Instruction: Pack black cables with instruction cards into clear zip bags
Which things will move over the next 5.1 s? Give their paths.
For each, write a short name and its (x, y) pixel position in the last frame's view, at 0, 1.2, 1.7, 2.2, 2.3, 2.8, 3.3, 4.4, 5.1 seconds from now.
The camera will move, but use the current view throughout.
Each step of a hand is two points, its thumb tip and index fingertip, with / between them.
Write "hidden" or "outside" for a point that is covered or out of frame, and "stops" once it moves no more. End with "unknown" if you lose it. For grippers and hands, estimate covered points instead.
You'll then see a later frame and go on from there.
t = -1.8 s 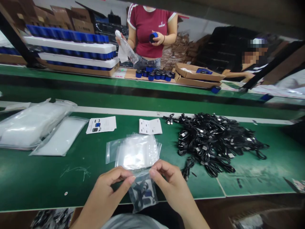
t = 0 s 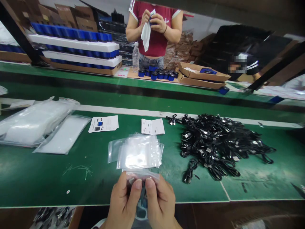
clear zip bag with cable and card: (142, 190) (144, 199) hidden hidden hidden hidden hidden hidden hidden
clear zip bag: (122, 150) (122, 150) (122, 150) (119, 152) (117, 161) (121, 183) (129, 180) (133, 177) (118, 167)
left hand: (140, 178)/(140, 184) (140, 181)/(139, 191) unknown
right hand: (147, 180)/(138, 186) (148, 178)/(150, 191) (130, 162)/(130, 149) (133, 160)/(127, 157) (132, 172)/(124, 166) (139, 175)/(136, 168) (130, 181)/(131, 189) (136, 185)/(129, 194) (139, 180)/(130, 177)

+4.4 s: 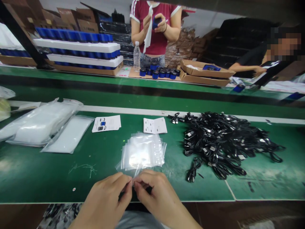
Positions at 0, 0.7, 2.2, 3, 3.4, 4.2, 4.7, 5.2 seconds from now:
clear zip bag: (136, 175) (120, 166) (124, 165) (115, 143) (114, 143) (119, 148) (122, 150) (133, 155)
white instruction card: (155, 125) (155, 125) (152, 125) (126, 168) (122, 183) (117, 178) (133, 174) (135, 158)
left hand: (129, 181)/(129, 193) (136, 174)/(131, 187) (123, 172)/(118, 185) (114, 151)/(117, 159) (111, 155)/(112, 162) unknown
right hand: (139, 184)/(132, 192) (142, 179)/(133, 175) (143, 125)/(150, 127) (132, 177)/(133, 186) (127, 184)/(129, 192) (121, 187)/(117, 197) (141, 178)/(132, 172) (143, 177)/(140, 189)

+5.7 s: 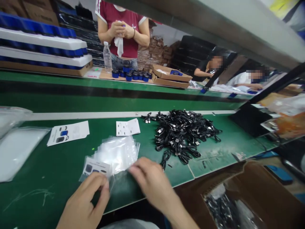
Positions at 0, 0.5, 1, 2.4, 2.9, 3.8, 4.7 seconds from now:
clear zip bag: (97, 170) (98, 169) (96, 172) (107, 201) (105, 199) (106, 197) (111, 199)
white instruction card: (97, 169) (98, 168) (94, 170) (103, 204) (102, 204) (105, 202) (110, 205)
coiled black cable: (165, 160) (144, 176) (116, 181) (111, 200) (107, 197) (109, 197) (112, 202)
left hand: (108, 184)/(107, 188) (111, 177)/(113, 185) (108, 185)/(111, 188) (112, 194)/(110, 177) (100, 181)/(99, 185) (100, 180)/(99, 186) (108, 183)/(110, 185)
right hand: (134, 166)/(135, 175) (142, 178)/(138, 183) (120, 181)/(119, 201) (117, 187)/(112, 183) (124, 178)/(124, 186) (122, 178)/(120, 184) (117, 180)/(116, 189)

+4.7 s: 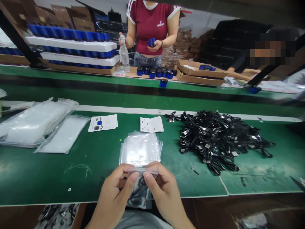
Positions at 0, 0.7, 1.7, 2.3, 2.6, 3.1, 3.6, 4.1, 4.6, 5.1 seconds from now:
clear zip bag: hidden hidden (133, 159) (140, 157) (139, 156) (137, 155) (137, 148) (139, 147) (141, 145) (145, 138)
left hand: (138, 174)/(138, 175) (135, 180)/(138, 185) (56, 200)/(56, 194) (133, 167)/(131, 169) (128, 154)/(129, 160) (127, 156)/(134, 160) (135, 161)/(139, 154) (136, 156)/(141, 152) (136, 151)/(143, 149) (139, 151)/(144, 143)
right hand: (146, 173)/(144, 181) (150, 179)/(144, 186) (134, 172)/(129, 167) (151, 167)/(145, 161) (150, 165)/(150, 154) (148, 159)/(142, 174) (140, 145)/(142, 155) (138, 144)/(140, 151) (140, 147)/(137, 151) (145, 148)/(141, 150)

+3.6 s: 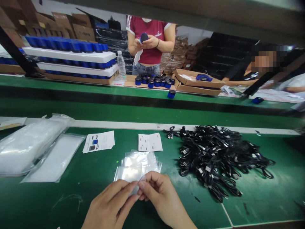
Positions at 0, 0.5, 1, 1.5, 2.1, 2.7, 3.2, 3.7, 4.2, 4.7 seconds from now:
clear zip bag: (135, 183) (136, 181) (139, 178) (143, 167) (146, 170) (145, 169) (133, 178) (126, 177) (112, 178) (112, 179)
left hand: (132, 199)/(137, 187) (134, 192)/(139, 184) (134, 187)/(141, 182) (136, 185)/(142, 172) (137, 184)/(142, 177) (136, 180)/(135, 190) (137, 184)/(133, 196) (120, 183)/(117, 194) stops
right hand: (138, 181)/(140, 189) (135, 180)/(137, 185) (138, 181)/(135, 185) (143, 179)/(139, 181) (142, 180)/(139, 188) (143, 185)/(139, 187) (144, 185)/(140, 194) (141, 174)/(141, 185) (137, 135)/(146, 139) (142, 137)/(149, 144)

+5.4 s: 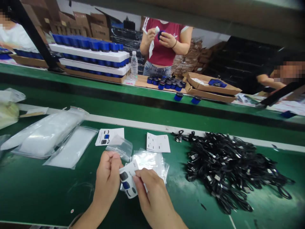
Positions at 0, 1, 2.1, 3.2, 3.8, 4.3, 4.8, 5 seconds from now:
clear zip bag: (120, 148) (128, 151) hidden (131, 173) (124, 169) (127, 167) (135, 164) (140, 163)
white instruction card: (130, 179) (136, 178) hidden (129, 171) (122, 168) (125, 165) (133, 162) (138, 160)
coiled black cable: (180, 136) (180, 136) (180, 136) (190, 151) (149, 188) (151, 186) (154, 190) (152, 176)
left hand: (118, 153)/(118, 161) (127, 158)/(126, 162) unknown
right hand: (137, 178)/(132, 186) (144, 183)/(138, 184) (174, 150)/(170, 149) (190, 149)/(186, 145) (146, 193)/(146, 181) (153, 190)/(154, 190) (155, 188)/(153, 188) (156, 184)/(155, 173)

